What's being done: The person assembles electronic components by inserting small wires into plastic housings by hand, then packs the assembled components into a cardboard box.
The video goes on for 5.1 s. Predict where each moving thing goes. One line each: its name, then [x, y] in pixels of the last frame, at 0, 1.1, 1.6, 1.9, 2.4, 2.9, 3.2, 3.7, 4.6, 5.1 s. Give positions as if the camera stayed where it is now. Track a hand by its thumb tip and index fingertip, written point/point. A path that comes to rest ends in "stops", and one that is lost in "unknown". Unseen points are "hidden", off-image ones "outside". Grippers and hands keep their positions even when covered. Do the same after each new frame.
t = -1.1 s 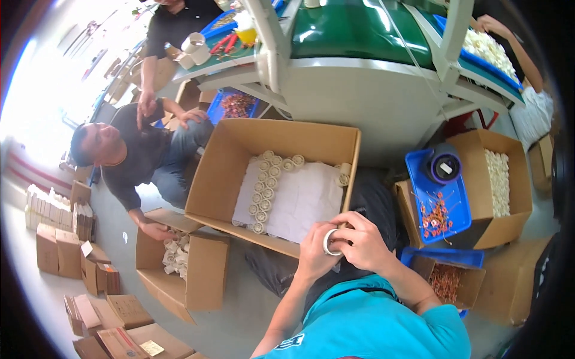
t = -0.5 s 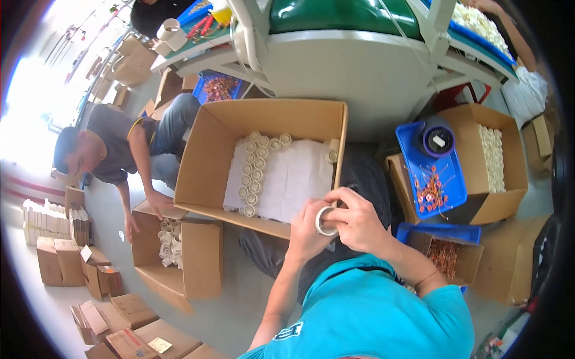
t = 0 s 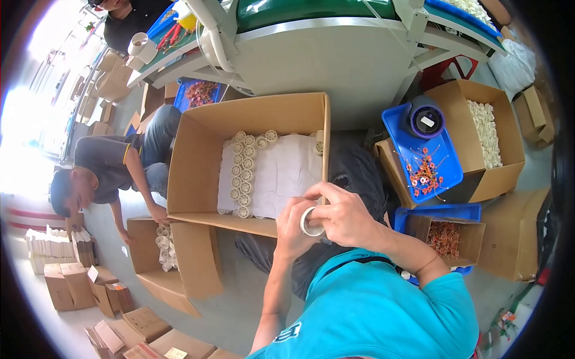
white cylindrical plastic housing: [313, 221] [334, 157] outside outside stops
white cylindrical plastic housing: [244, 200] [244, 200] hidden hidden hidden hidden [244, 194] [273, 158] [298, 241] [288, 217]
small wire with red ring terminal: hidden hidden hidden hidden hidden hidden hidden [454, 166] [330, 220] [315, 204]
left hand: [323, 216]/[312, 203] [342, 167]/[335, 138] outside [276, 32]/[262, 20] [253, 189]/[248, 181] [247, 193]/[244, 193] [254, 186]/[249, 185] [284, 174]/[279, 160] [316, 247]/[317, 226] [314, 212]/[291, 200]
right hand: [320, 220]/[311, 218] [364, 173]/[364, 153] [433, 174]/[436, 168] [435, 178]/[436, 173] [430, 181]/[434, 173] [441, 174]/[441, 165] [442, 168]/[446, 163] [455, 160]/[457, 154] [341, 212]/[334, 207] [327, 199]/[326, 189]

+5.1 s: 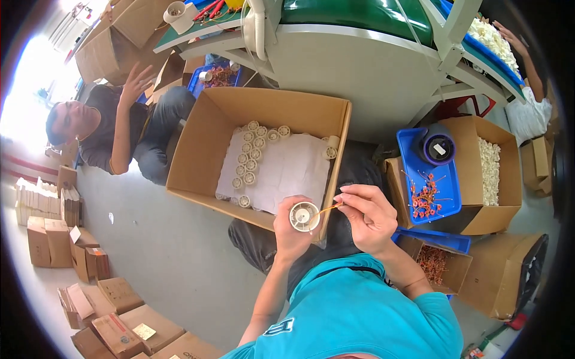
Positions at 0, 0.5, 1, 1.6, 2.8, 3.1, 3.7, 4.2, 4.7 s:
white cylindrical plastic housing: [305, 216] [308, 220] [316, 217] [320, 220] [327, 223] [325, 222] [289, 170] [280, 136] outside
small wire with red ring terminal: [330, 208] [315, 208] hidden hidden hidden hidden hidden hidden hidden
left hand: [321, 216]/[302, 200] [329, 220]/[309, 204] [324, 219]/[314, 202] [330, 219]/[320, 203] [333, 221]/[325, 207] [333, 222]/[328, 206] [294, 183]/[285, 164] [288, 147]/[276, 131] outside
right hand: [341, 205]/[344, 196] [332, 204]/[332, 197] [322, 221]/[317, 212] [323, 225]/[320, 216] [329, 225]/[325, 217] [327, 224]/[325, 217] [394, 179]/[401, 160] [436, 153]/[448, 133] [437, 154]/[446, 130]

